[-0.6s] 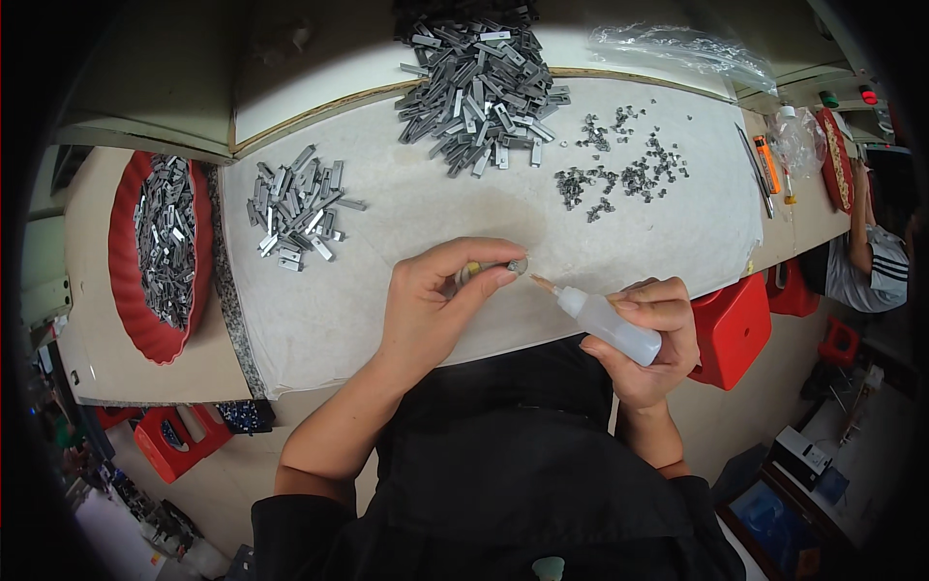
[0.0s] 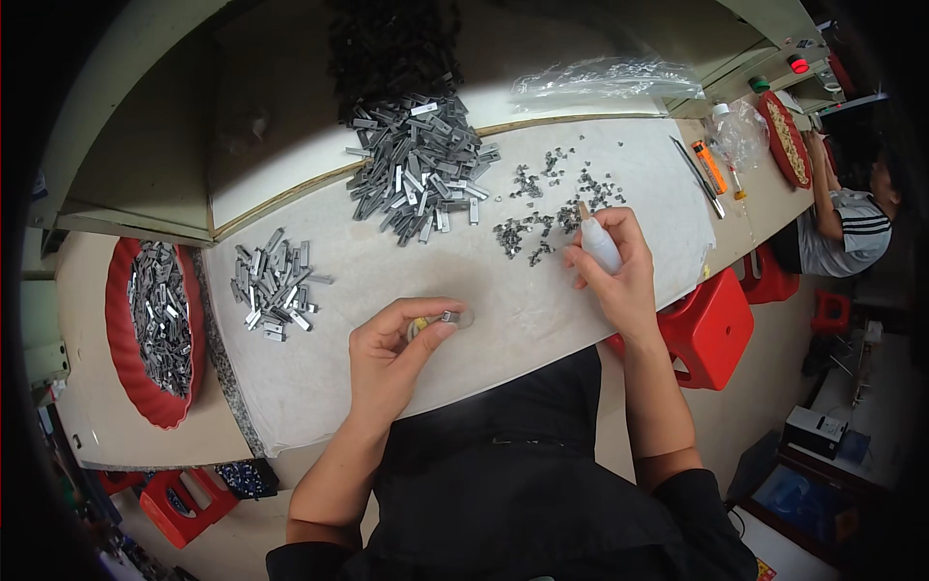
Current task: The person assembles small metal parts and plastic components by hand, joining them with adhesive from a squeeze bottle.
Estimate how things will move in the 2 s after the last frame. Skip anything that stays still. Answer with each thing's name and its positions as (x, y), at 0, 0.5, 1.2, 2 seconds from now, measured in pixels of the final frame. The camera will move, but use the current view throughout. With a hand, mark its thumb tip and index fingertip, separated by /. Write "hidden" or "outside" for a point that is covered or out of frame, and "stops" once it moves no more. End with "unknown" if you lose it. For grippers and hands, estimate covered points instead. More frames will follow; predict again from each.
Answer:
translucent glue squeeze bottle: (599, 244) (566, 237) (545, 286) (513, 297)
tiny gray component: hidden hidden (494, 290) (463, 305)
right hand: (570, 252)/(582, 232) (557, 248)/(563, 230) (504, 291)/(509, 280) (476, 309)/(477, 292)

